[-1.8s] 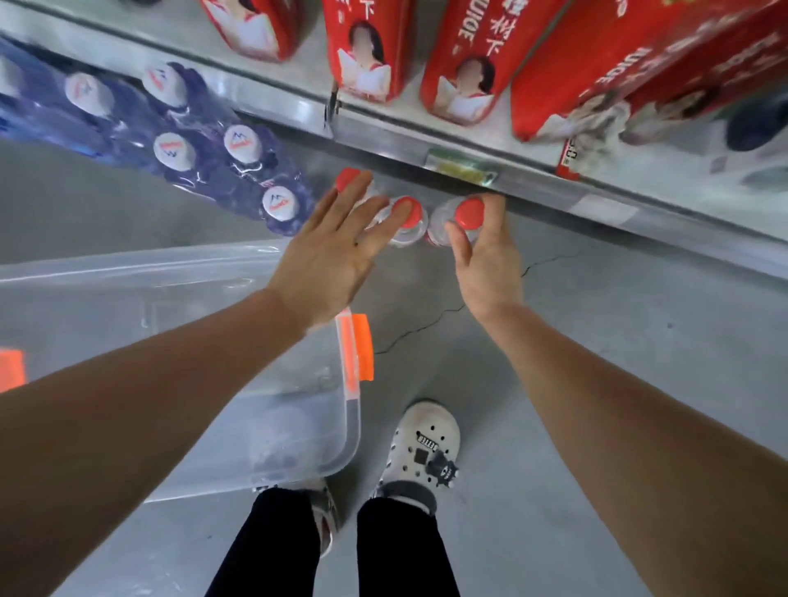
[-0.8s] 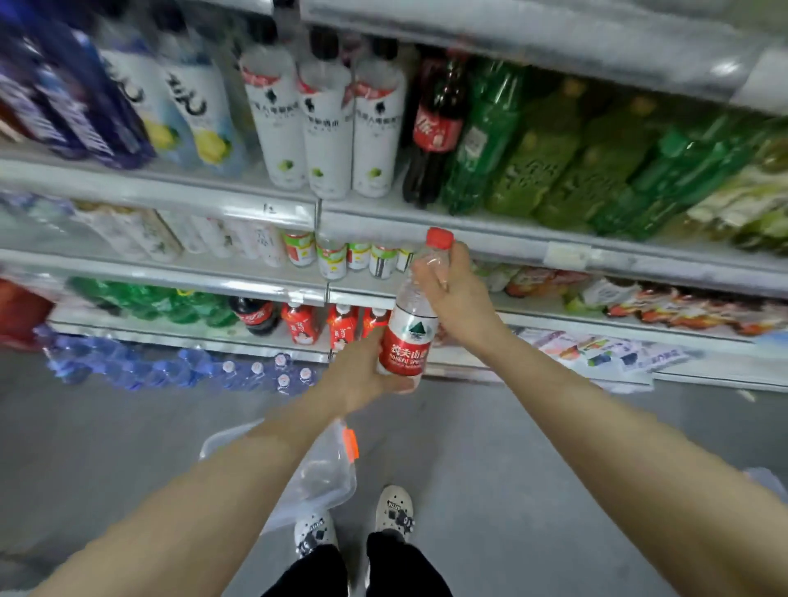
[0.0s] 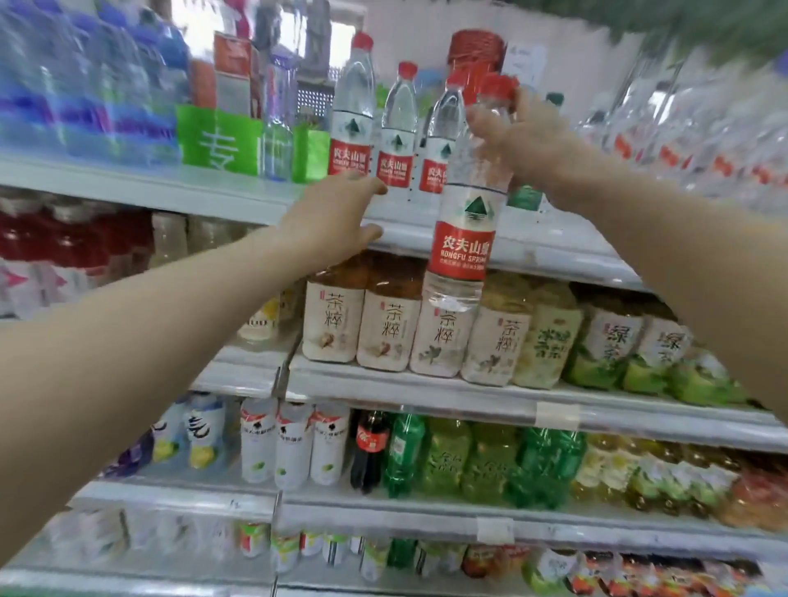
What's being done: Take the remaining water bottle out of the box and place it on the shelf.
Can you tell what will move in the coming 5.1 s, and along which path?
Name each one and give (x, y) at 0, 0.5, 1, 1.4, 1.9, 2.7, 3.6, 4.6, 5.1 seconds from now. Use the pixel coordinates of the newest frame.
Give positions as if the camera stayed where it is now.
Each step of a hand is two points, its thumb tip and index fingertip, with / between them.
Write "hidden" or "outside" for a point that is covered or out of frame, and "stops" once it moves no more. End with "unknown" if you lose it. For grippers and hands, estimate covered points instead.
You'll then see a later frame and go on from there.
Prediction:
red-capped Nongfu Spring water bottle: (470, 203) (421, 130) (402, 139) stops
left hand: (382, 229)/(384, 183) (365, 186)/(334, 153) (366, 189)/(335, 164) (366, 188)/(332, 164) (357, 177)/(336, 144) (283, 473)/(286, 431) outside outside outside
right hand: (460, 103)/(477, 106) (416, 54)/(446, 50) (382, 78)/(413, 35) (390, 86)/(414, 40) (402, 103)/(420, 51) (348, 455)/(355, 429) outside outside (357, 559)/(368, 547)

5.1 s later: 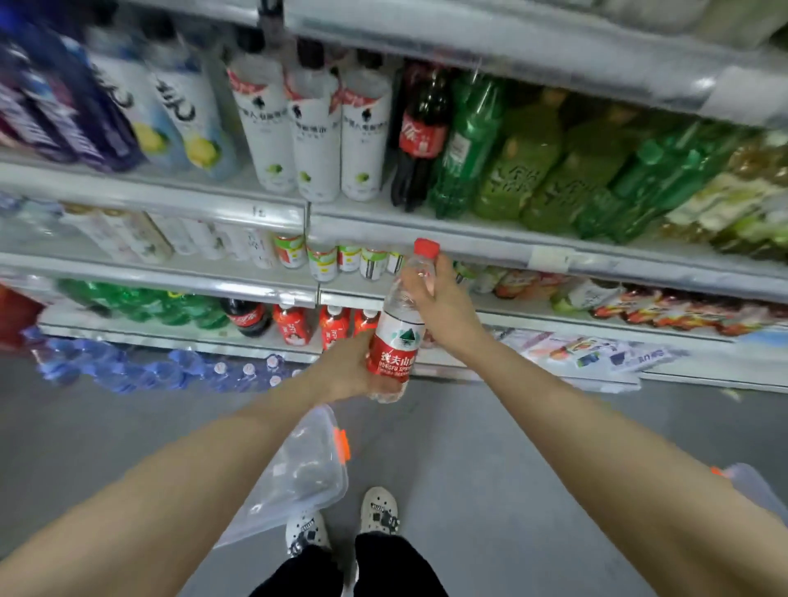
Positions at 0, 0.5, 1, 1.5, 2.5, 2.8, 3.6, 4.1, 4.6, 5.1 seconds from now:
red-capped Nongfu Spring water bottle: (401, 326) (616, 18) hidden hidden hidden hidden hidden hidden hidden hidden
left hand: (406, 394)/(398, 343) (481, 94)/(487, 38) unknown
right hand: (405, 269)/(415, 261) outside unknown

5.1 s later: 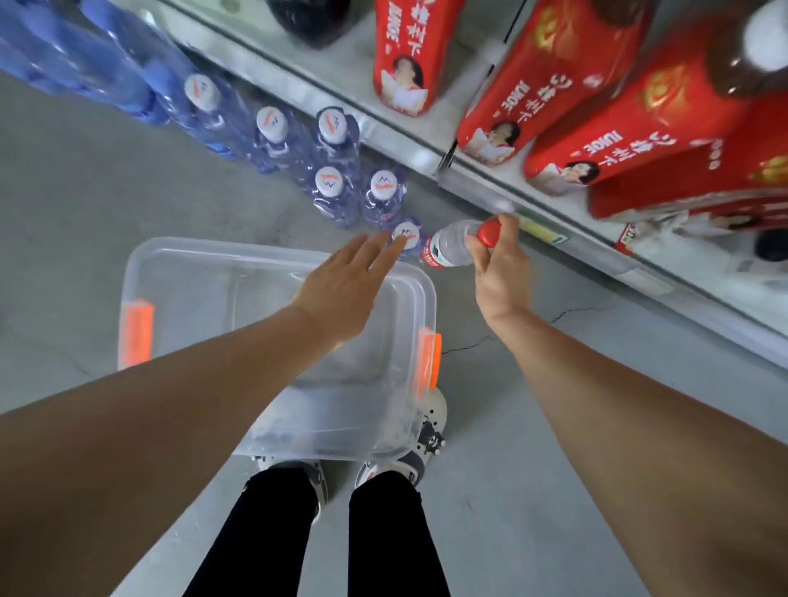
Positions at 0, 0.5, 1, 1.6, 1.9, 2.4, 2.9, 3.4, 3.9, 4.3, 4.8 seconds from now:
left hand: (366, 295)/(396, 232) outside unknown

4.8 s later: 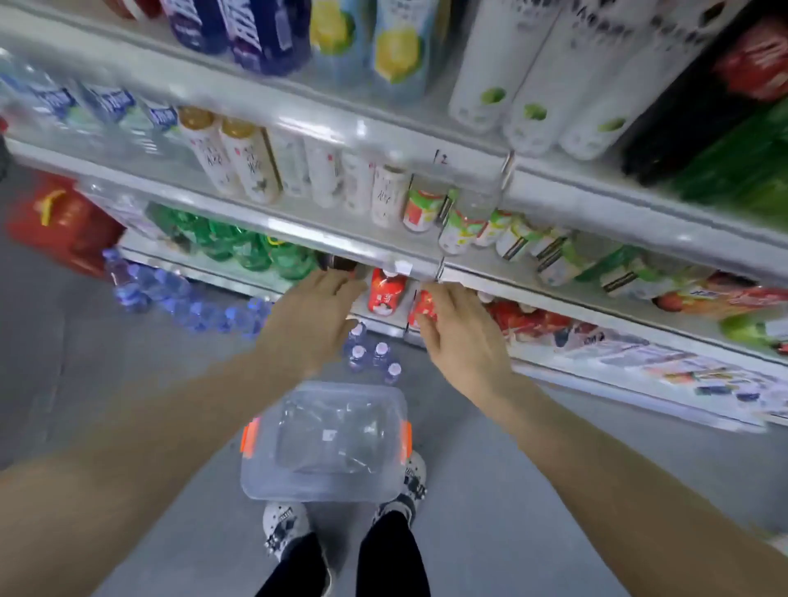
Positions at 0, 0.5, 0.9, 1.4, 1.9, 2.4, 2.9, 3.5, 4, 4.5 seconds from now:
white-capped Ganten water bottle: (392, 373) (392, 373) (386, 370) (409, 360) (477, 244) hidden hidden hidden hidden hidden
left hand: (343, 330)/(355, 291) (357, 389)/(359, 359) (359, 388)/(355, 355) (363, 380)/(364, 350) (434, 345)/(431, 258) unknown
right hand: (426, 314)/(429, 294) (397, 374)/(404, 359) (386, 373)/(393, 365) (420, 359)/(425, 354) (540, 161)/(557, 137) unknown

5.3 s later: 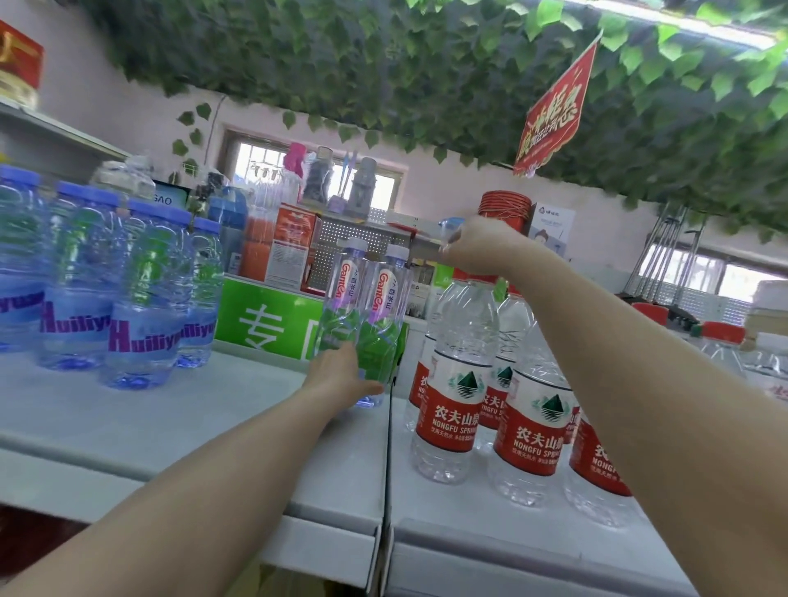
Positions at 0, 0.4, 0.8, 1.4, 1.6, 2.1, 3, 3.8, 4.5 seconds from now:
left hand: (383, 385)/(349, 356) (340, 328)/(307, 302) (337, 362)/(315, 328) (324, 345)/(311, 310) (301, 354)/(296, 310) outside/(72, 567) outside outside outside
right hand: (448, 245)/(452, 251) (391, 296)/(396, 236) (383, 294)/(402, 245) (389, 295)/(399, 238) (385, 323)/(372, 261) outside/(233, 593) outside outside outside

